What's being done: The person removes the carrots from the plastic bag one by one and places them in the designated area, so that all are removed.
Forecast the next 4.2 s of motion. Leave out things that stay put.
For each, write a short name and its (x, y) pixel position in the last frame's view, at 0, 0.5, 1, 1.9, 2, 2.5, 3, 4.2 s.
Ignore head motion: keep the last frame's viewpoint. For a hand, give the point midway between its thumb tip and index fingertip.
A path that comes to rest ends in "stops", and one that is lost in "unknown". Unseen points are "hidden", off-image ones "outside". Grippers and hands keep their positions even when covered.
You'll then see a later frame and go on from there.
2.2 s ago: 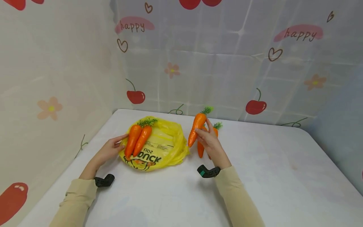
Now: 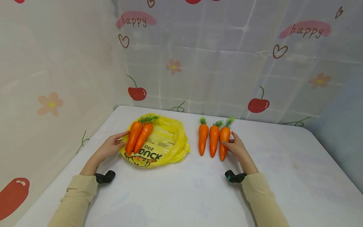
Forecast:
right hand: (228, 136) (225, 137) (230, 138) (178, 126) (169, 129) (155, 131) (152, 132) (150, 131)

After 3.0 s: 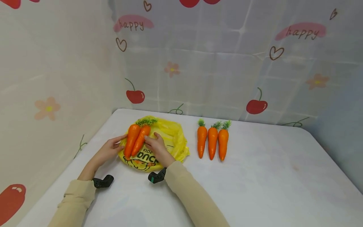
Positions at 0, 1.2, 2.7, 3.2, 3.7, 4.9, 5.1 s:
orange toy carrot: (141, 139) (144, 139) (150, 141) (158, 140) (166, 139) (223, 137) (233, 139)
right hand: (151, 134) (148, 134) (154, 135) (162, 134) (170, 133) (229, 132) (237, 134)

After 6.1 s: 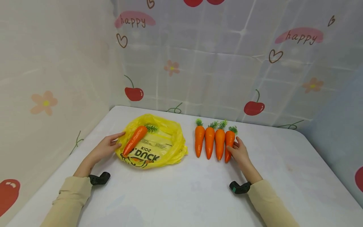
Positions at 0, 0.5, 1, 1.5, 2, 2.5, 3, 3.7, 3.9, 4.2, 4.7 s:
orange toy carrot: (136, 139) (136, 139) (136, 139) (136, 139) (136, 139) (134, 138) (132, 138) (132, 139) (135, 139) (139, 140) (145, 138)
right hand: (234, 142) (234, 142) (227, 131) (158, 135) (144, 137) (140, 136) (134, 137) (134, 138) (137, 139) (142, 139) (148, 136)

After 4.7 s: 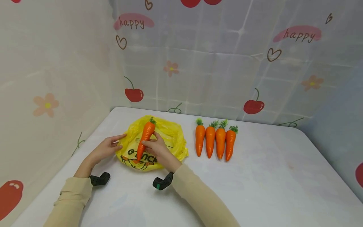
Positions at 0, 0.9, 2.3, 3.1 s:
orange toy carrot: (146, 139) (168, 135) (232, 137) hidden
right hand: (149, 136) (171, 133) (235, 136) unknown

